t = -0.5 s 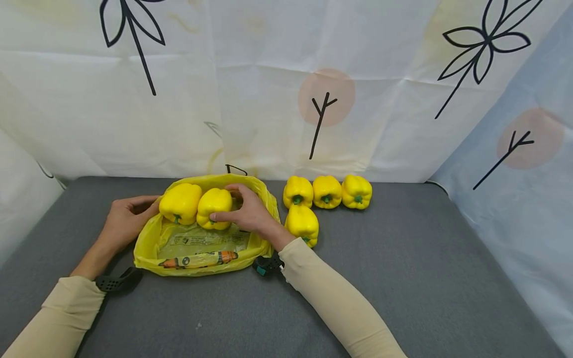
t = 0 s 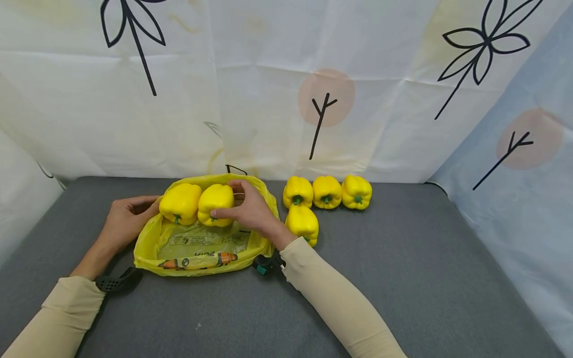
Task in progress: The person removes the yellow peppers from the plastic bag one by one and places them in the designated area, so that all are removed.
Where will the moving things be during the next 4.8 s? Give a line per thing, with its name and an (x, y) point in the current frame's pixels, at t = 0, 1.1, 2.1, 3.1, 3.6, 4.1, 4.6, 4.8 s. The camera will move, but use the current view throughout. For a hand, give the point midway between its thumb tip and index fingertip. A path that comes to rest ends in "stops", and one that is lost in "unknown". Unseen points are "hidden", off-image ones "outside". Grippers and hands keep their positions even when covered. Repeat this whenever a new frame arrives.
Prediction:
yellow bell pepper: (216, 204) (217, 188) (229, 178) (270, 186) (290, 189) (306, 193) (321, 194) (325, 194)
right hand: (217, 197) (219, 183) (232, 172) (274, 180) (294, 184) (310, 190) (324, 190) (329, 190)

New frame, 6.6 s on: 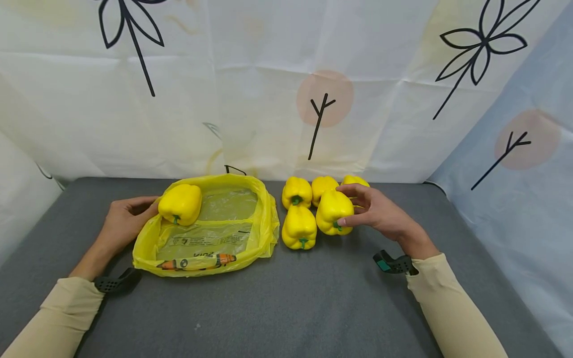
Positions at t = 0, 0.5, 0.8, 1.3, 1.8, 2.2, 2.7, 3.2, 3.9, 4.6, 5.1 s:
yellow bell pepper: (335, 213) (336, 218) (336, 222) stops
right hand: (337, 205) (337, 211) (336, 214) (334, 218) (332, 218) (332, 218) (332, 219) (332, 219) (331, 219) (335, 217) (340, 212)

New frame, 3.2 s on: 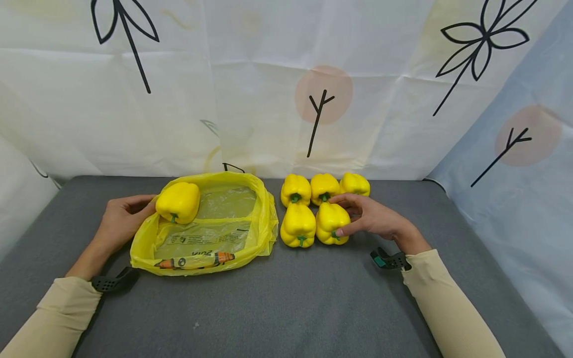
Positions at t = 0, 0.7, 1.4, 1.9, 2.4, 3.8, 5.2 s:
right hand: (331, 217) (331, 217) (334, 215) (339, 210) (345, 202) (311, 182) (244, 171)

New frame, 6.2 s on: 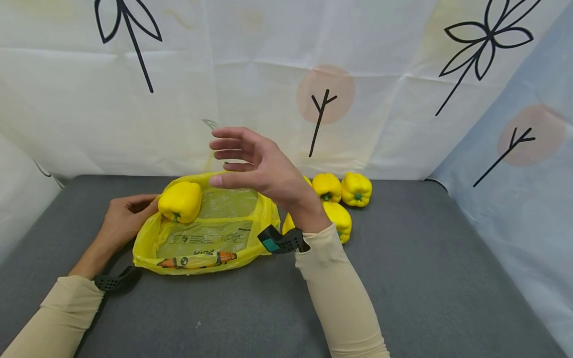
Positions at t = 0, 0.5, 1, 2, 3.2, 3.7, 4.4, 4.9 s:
right hand: (213, 156) (209, 155) (202, 162) (190, 183) (182, 196) (181, 196) (184, 195) (184, 186)

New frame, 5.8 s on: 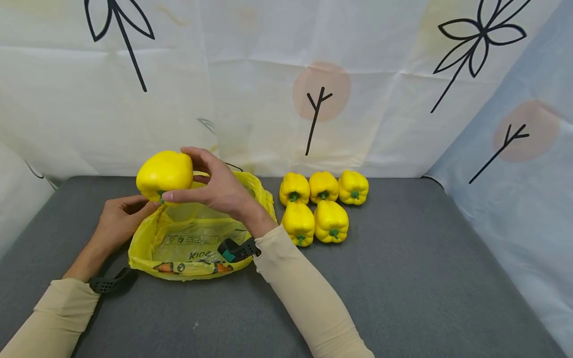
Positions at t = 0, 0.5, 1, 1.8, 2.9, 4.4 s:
yellow bell pepper: (165, 176) (163, 178) (182, 172) (222, 172) (292, 179) (361, 184)
right hand: (172, 171) (171, 172) (189, 167) (229, 168) (296, 175) (366, 181)

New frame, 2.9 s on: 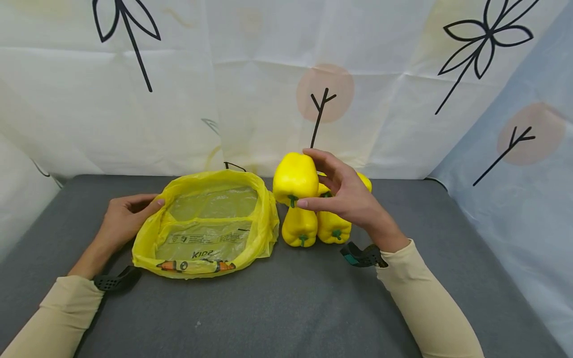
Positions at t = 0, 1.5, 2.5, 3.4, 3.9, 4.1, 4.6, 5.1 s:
yellow bell pepper: (295, 180) (364, 185) (375, 207) (369, 221) stops
right hand: (299, 176) (369, 182) (380, 204) (372, 217) stops

